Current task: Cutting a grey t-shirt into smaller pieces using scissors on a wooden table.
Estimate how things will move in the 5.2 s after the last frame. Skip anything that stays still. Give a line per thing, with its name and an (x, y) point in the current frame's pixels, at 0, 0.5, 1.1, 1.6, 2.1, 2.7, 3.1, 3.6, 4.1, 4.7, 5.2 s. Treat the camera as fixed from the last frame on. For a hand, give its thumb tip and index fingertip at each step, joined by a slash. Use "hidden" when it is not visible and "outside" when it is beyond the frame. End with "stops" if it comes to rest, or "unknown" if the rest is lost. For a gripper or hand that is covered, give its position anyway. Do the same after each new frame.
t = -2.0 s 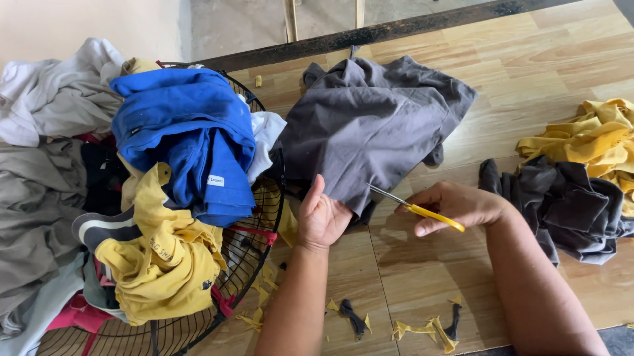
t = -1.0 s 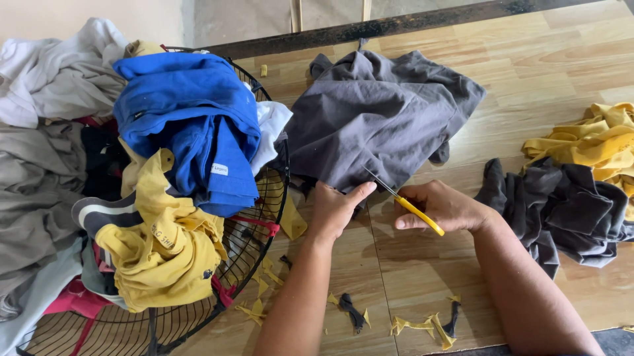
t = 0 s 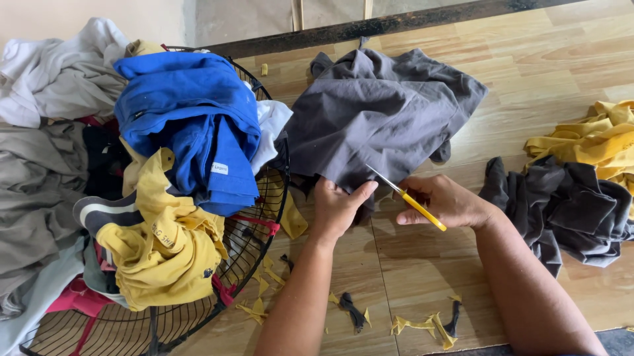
yellow-handled scissors: (405, 197) (403, 199) (402, 199) (403, 198) (399, 199) (398, 201) (396, 201) stops
left hand: (380, 182)/(366, 163) (384, 189)/(366, 173) (384, 188)/(365, 169) (380, 189)/(353, 162) (377, 186)/(359, 163) (373, 184)/(352, 165) (373, 181)/(352, 164) (378, 187)/(359, 175) (364, 179)/(345, 163) (370, 178)/(351, 164) (364, 182)/(349, 180)
right hand: (398, 224)/(401, 203) (394, 228)/(402, 213) (394, 231)/(402, 213) (397, 228)/(403, 215) (395, 229)/(398, 215) (393, 229)/(402, 220) (390, 225)/(403, 221) (385, 229)/(393, 214) (390, 227)/(401, 219) (389, 222)/(399, 214) (390, 225)/(395, 213)

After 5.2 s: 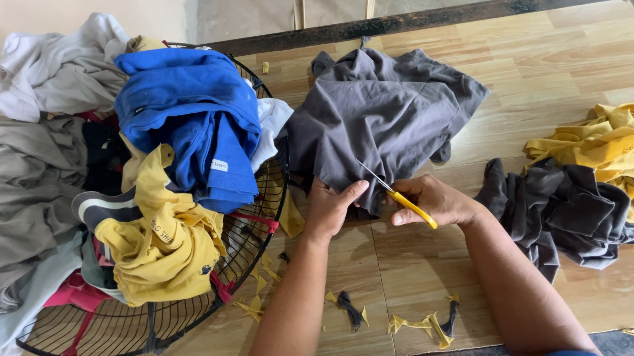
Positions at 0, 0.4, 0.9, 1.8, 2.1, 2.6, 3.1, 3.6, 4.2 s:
left hand: (366, 179)/(351, 177) (365, 182)/(352, 174) (370, 189)/(356, 182) (369, 187)/(352, 170) (366, 185)/(349, 166) (377, 188)/(360, 172) (375, 183)/(361, 170) (359, 168)/(342, 161) (377, 179)/(357, 162)

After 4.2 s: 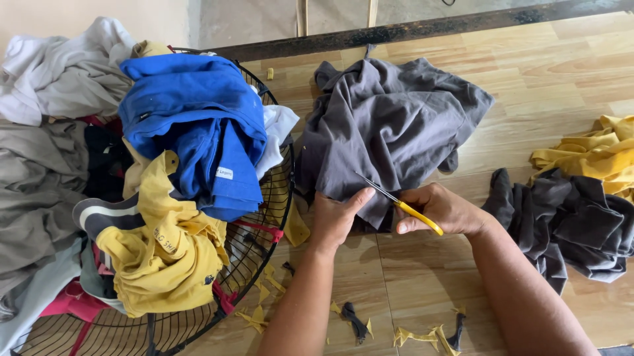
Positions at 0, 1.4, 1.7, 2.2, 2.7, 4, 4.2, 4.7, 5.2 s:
left hand: (381, 188)/(361, 169) (372, 184)/(355, 174) (379, 191)/(364, 181) (377, 184)/(362, 173) (383, 191)/(355, 164) (381, 197)/(362, 176) (372, 191)/(355, 177) (372, 198)/(361, 185) (378, 199)/(362, 182)
right hand: (398, 234)/(400, 222) (401, 234)/(406, 223) (396, 236)/(403, 222) (396, 235)/(401, 219) (397, 237)/(403, 222) (400, 239)/(415, 224) (401, 237)/(418, 225) stops

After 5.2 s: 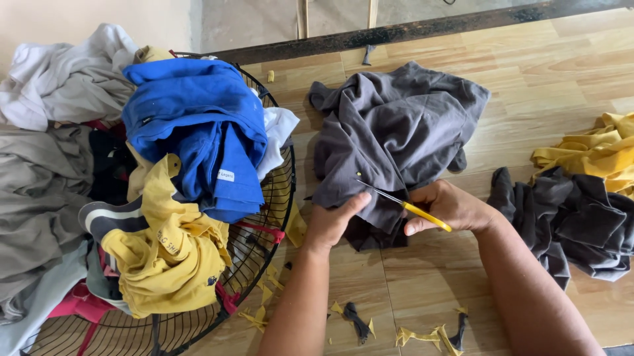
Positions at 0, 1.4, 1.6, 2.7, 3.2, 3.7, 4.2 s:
yellow-handled scissors: (406, 206) (396, 79) (456, 87) (389, 210) stops
grey t-shirt: (395, 143) (393, 154) (406, 135) (411, 134) stops
left hand: (381, 198)/(365, 182) (348, 178)/(345, 169) (361, 196)/(353, 173) (343, 198)/(338, 159) (346, 200)/(336, 163) (347, 203)/(336, 165) (344, 207)/(339, 164)
right hand: (404, 238)/(423, 225) (366, 116)/(382, 89) (425, 95)/(461, 76) (383, 240)/(390, 220) (382, 240)/(397, 224) (382, 242)/(395, 227) (381, 239)/(393, 228)

